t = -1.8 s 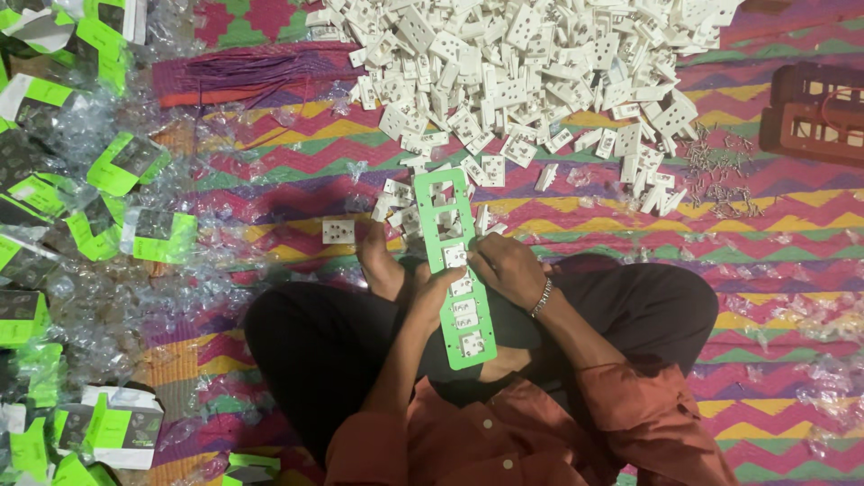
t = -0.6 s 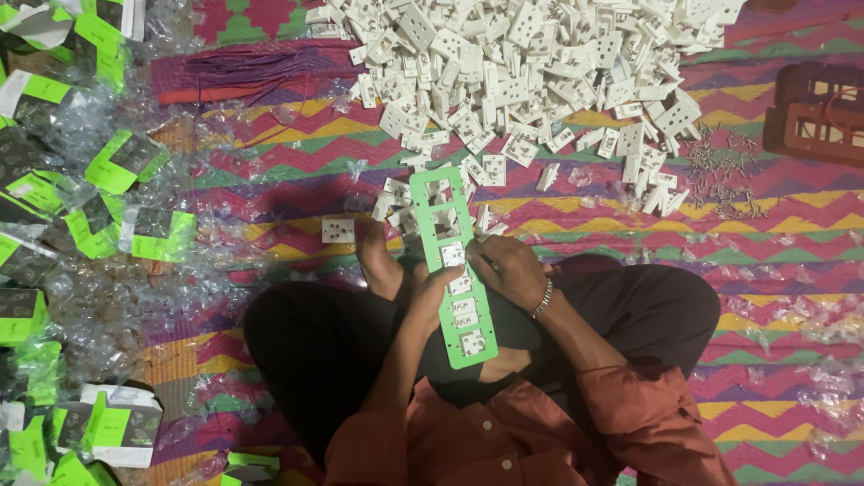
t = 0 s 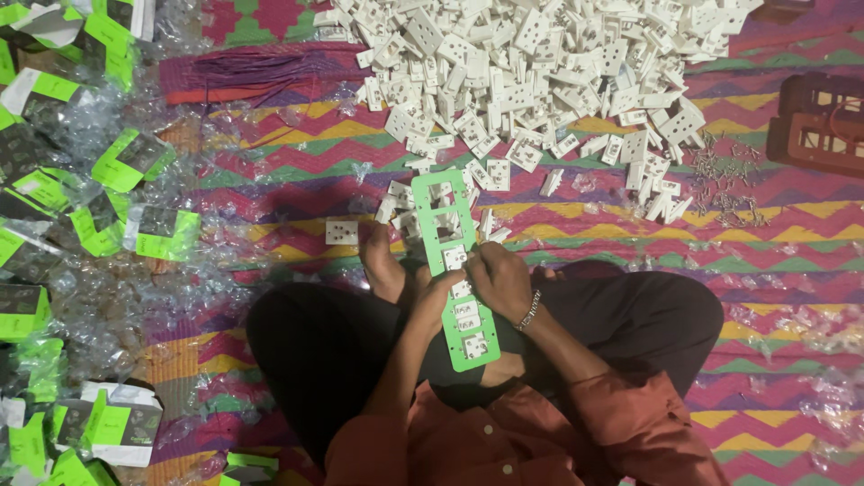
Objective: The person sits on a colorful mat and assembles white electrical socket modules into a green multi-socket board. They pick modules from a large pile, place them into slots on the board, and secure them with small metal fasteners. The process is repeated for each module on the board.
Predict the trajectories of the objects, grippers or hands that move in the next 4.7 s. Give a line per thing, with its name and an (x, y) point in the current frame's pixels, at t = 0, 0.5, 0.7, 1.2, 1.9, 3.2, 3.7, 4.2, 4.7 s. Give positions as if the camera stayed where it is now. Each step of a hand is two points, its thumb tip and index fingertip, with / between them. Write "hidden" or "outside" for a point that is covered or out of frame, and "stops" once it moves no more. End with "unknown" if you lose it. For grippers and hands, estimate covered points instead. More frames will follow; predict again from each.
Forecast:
right hand: (472, 256)/(478, 259) (475, 265)/(467, 247) (474, 264)/(467, 246) (468, 262)/(465, 247) (471, 265)/(472, 254) (472, 261)/(479, 252) (472, 261)/(477, 250) (473, 263)/(482, 261) (476, 260)/(479, 248)

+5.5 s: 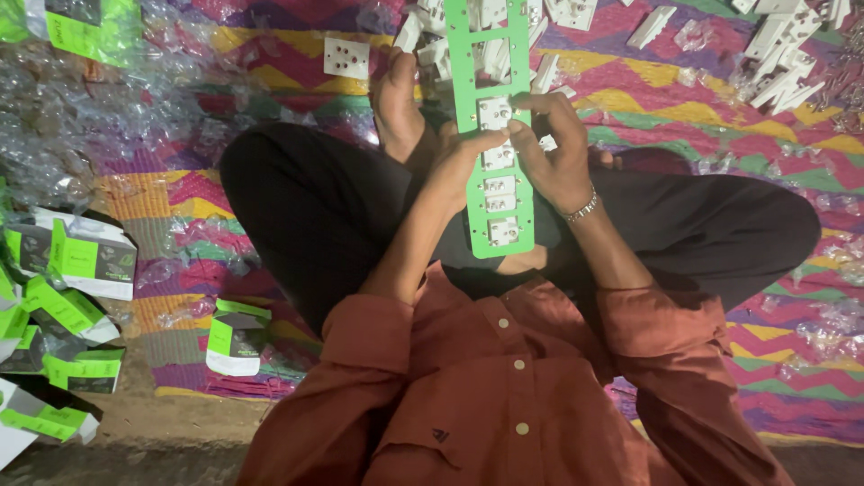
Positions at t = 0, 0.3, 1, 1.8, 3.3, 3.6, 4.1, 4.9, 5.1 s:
green multi-socket board with white modules: (495, 126) (497, 128) (511, 139) (514, 136) (544, 131) (544, 131) (530, 135) (521, 138) (519, 140)
left hand: (503, 133)/(511, 120) (504, 135)/(512, 121) (513, 151)/(520, 130) (520, 153)/(528, 139) (544, 145)/(547, 135) (545, 145)/(543, 141) (535, 148)/(538, 144) (525, 153)/(529, 148) (525, 153)/(529, 149)
right hand: (514, 127)/(518, 105) (514, 127)/(523, 111) (528, 144)/(540, 132) (531, 143)/(545, 127) (574, 122)/(570, 138) (569, 124)/(569, 133) (554, 146)/(556, 130) (563, 116)/(556, 154) (567, 111)/(549, 149)

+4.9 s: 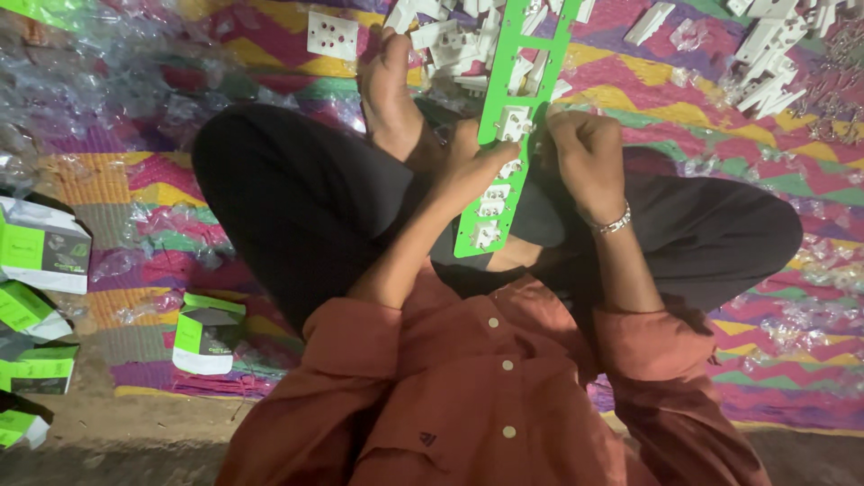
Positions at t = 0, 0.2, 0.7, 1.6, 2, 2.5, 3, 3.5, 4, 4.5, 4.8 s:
green multi-socket board with white modules: (510, 131) (509, 133) (507, 132) (514, 144) (509, 141) (508, 141) (439, 91) (369, 63) (397, 63) (501, 113) (504, 127)
small metal screw: hidden hidden (526, 129) (537, 145) (533, 140) (526, 212) (506, 213) (489, 214) hidden hidden hidden
left hand: (514, 146)/(518, 141) (514, 146)/(518, 143) (512, 146)/(518, 138) (513, 160)/(524, 146) (511, 158)/(520, 146) (512, 158)/(520, 149) (447, 105)/(443, 75) (380, 70)/(382, 56) (409, 75)/(419, 59) (502, 141)/(527, 117) (482, 127)/(525, 117)
right hand: (554, 110)/(546, 149) (559, 105)/(538, 144) (534, 130)/(539, 134) (564, 127)/(554, 116) (540, 148)/(549, 121) (550, 144)/(551, 118) (566, 111)/(560, 100) (509, 221)/(491, 204) (497, 230)/(492, 223) unknown

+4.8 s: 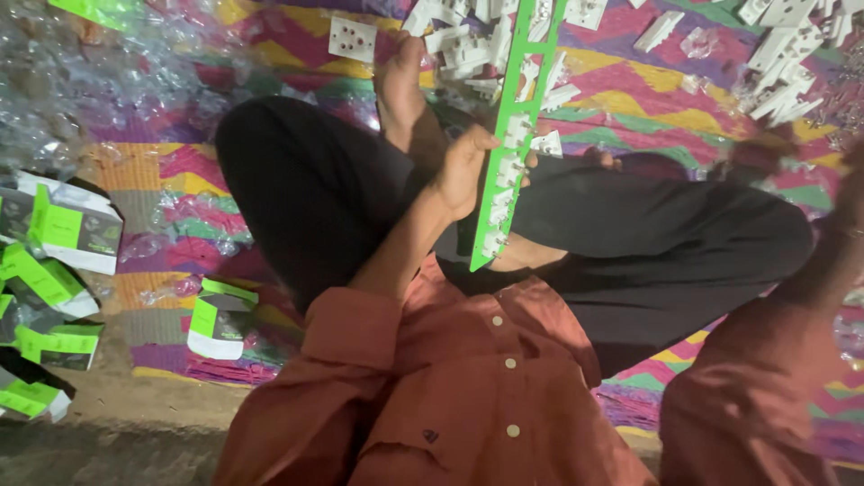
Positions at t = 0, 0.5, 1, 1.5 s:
left hand: (493, 131)/(537, 123) (500, 121)/(535, 123) (510, 131)/(529, 97) (504, 133)/(515, 99)
right hand: (818, 135)/(814, 129) (516, 165)/(522, 139) (535, 167)/(540, 152) (530, 165)/(537, 155)

